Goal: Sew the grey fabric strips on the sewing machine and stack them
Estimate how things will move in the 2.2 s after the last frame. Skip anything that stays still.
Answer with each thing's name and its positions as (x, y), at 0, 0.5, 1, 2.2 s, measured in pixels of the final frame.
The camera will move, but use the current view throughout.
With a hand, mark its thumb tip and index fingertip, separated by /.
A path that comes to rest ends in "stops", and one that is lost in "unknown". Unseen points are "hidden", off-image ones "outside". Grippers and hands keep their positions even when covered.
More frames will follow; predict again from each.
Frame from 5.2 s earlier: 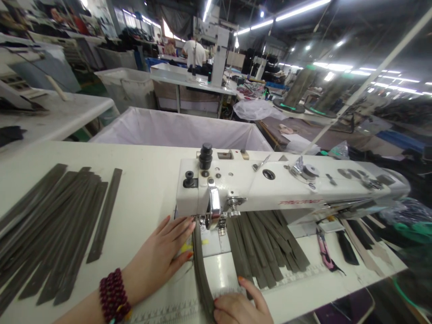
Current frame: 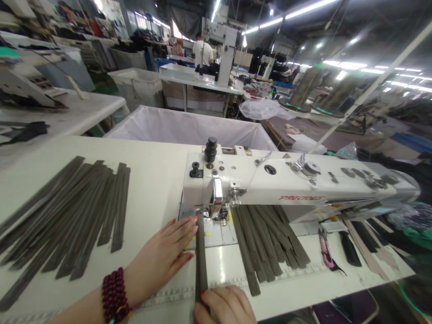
grey fabric strip: (201, 265) (202, 267) (204, 260) (201, 227)
left hand: (188, 250)/(199, 229) (190, 246)/(200, 226) (193, 243)/(201, 221) (194, 234)/(200, 221)

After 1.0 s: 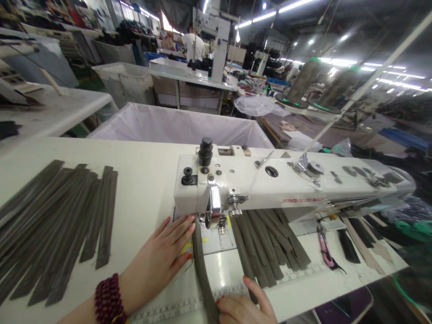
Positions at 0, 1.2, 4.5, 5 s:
grey fabric strip: (202, 270) (198, 233) hidden hidden
left hand: (189, 250)/(198, 226) (190, 241)/(197, 226) (184, 257)/(196, 234) (186, 254)/(197, 231)
right hand: (225, 317)/(222, 321) (212, 251)/(211, 258) unknown

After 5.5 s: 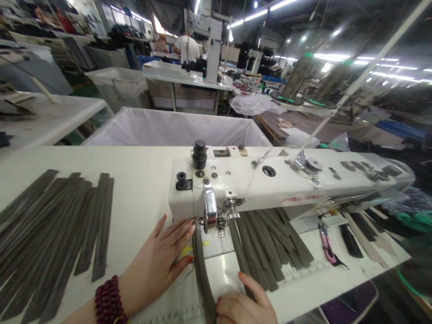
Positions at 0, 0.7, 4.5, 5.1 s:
grey fabric strip: (202, 273) (199, 245) hidden hidden
grey fabric strip: hidden hidden (202, 273) (200, 246)
left hand: (190, 255)/(197, 229) (190, 247)/(196, 229) (190, 249)/(197, 227) (190, 245)/(197, 224)

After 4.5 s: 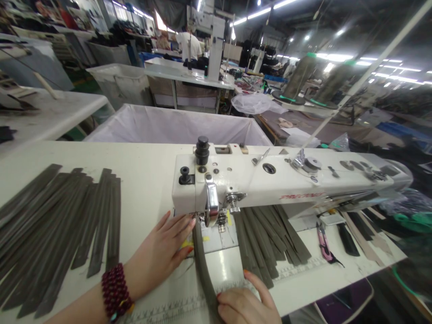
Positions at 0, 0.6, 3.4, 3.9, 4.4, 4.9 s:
grey fabric strip: (202, 267) (200, 241) hidden hidden hidden hidden
grey fabric strip: hidden hidden (198, 271) (199, 271) (202, 265) (201, 243)

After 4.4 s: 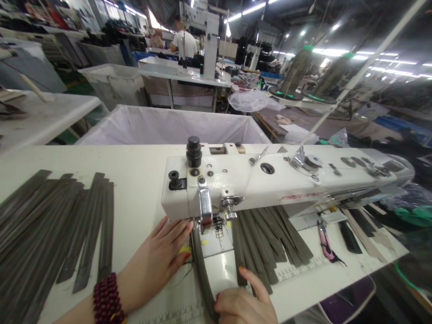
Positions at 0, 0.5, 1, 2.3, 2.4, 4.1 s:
grey fabric strip: (200, 271) (199, 248) (196, 237) hidden hidden (150, 216)
grey fabric strip: hidden hidden hidden (233, 248) (233, 251) (201, 270)
left hand: (187, 248)/(195, 225) (189, 243)/(195, 225) (189, 241)/(191, 236) (186, 208)/(201, 206) (185, 210)/(200, 208) (185, 254)/(194, 233)
right hand: (228, 316)/(221, 323) (220, 274)/(217, 280) (209, 252)/(211, 261) (223, 313)/(227, 281) (227, 314)/(228, 289) unknown

